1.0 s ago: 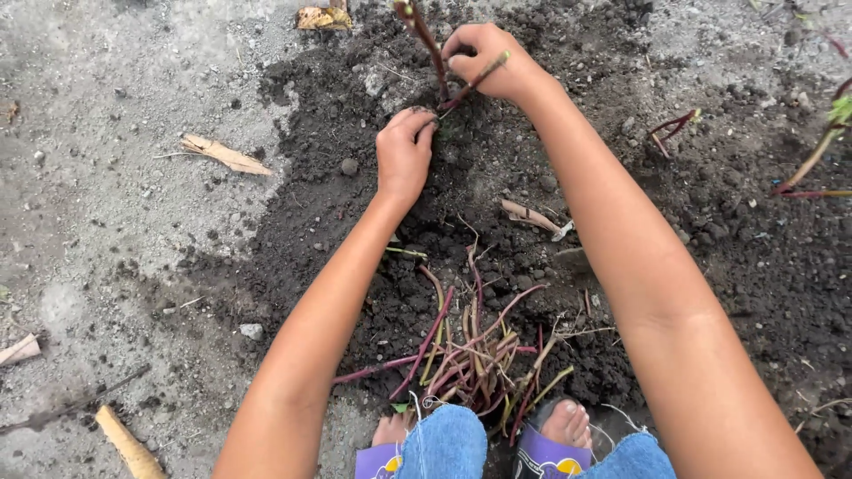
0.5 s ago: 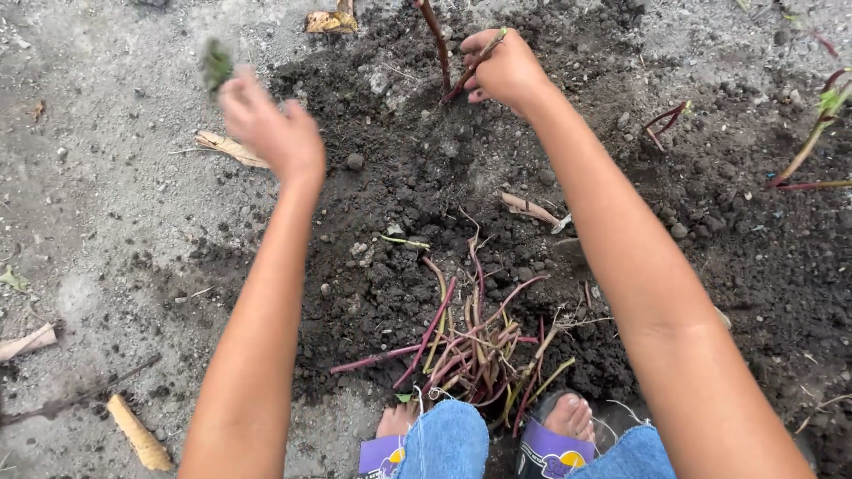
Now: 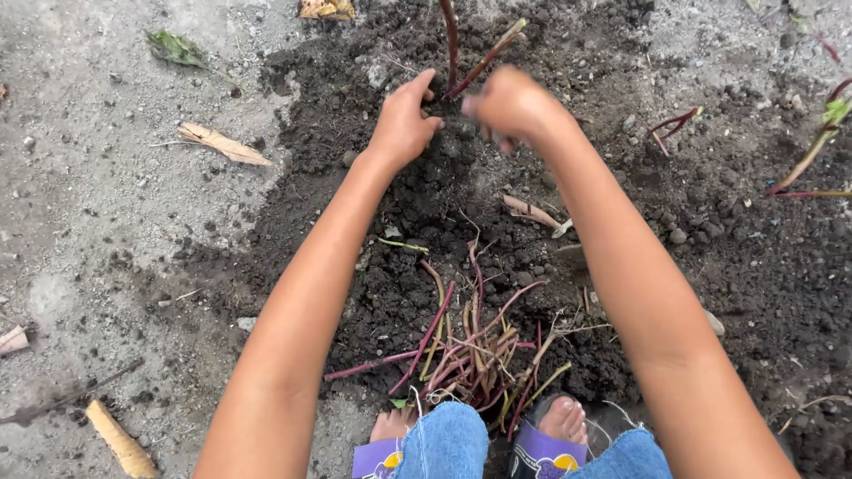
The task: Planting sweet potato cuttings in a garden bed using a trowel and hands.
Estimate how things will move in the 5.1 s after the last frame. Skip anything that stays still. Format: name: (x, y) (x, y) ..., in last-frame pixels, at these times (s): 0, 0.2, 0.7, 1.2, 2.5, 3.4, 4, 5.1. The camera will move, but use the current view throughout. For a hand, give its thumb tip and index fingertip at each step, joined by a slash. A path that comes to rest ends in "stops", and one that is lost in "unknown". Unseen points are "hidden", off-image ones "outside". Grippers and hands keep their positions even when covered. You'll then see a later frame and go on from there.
forked reddish sweet potato cutting: (453, 67) (453, 67) (453, 68) (437, 88) (446, 74) (444, 73) (444, 62) (454, 46)
left hand: (438, 122)/(431, 69) (415, 105)/(429, 72) (434, 121)/(447, 71) (431, 117)/(431, 102) (436, 110)/(440, 101) (433, 115)/(436, 100) (428, 111)/(427, 89) (394, 36)/outside
right hand: (468, 109)/(481, 132) (436, 160)/(426, 139) (448, 114)/(438, 77) (455, 101)/(447, 84) (447, 100)/(448, 98) (445, 109)/(443, 92) (447, 103)/(443, 86) (477, 177)/(458, 137)

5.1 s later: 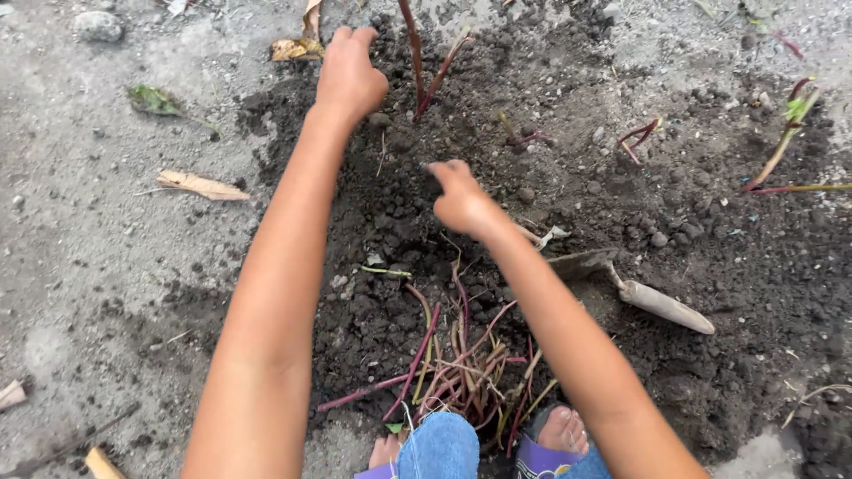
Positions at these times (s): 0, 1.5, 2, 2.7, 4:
left hand: (360, 76)/(373, 29) (321, 118)/(348, 95) (418, 241)/(424, 219) (395, 215)/(415, 195) (398, 184)/(375, 190)
right hand: (451, 205)/(430, 167) (608, 59)/(559, 55) (450, 247)/(438, 217) (455, 239)/(451, 240) (504, 227)/(519, 226)

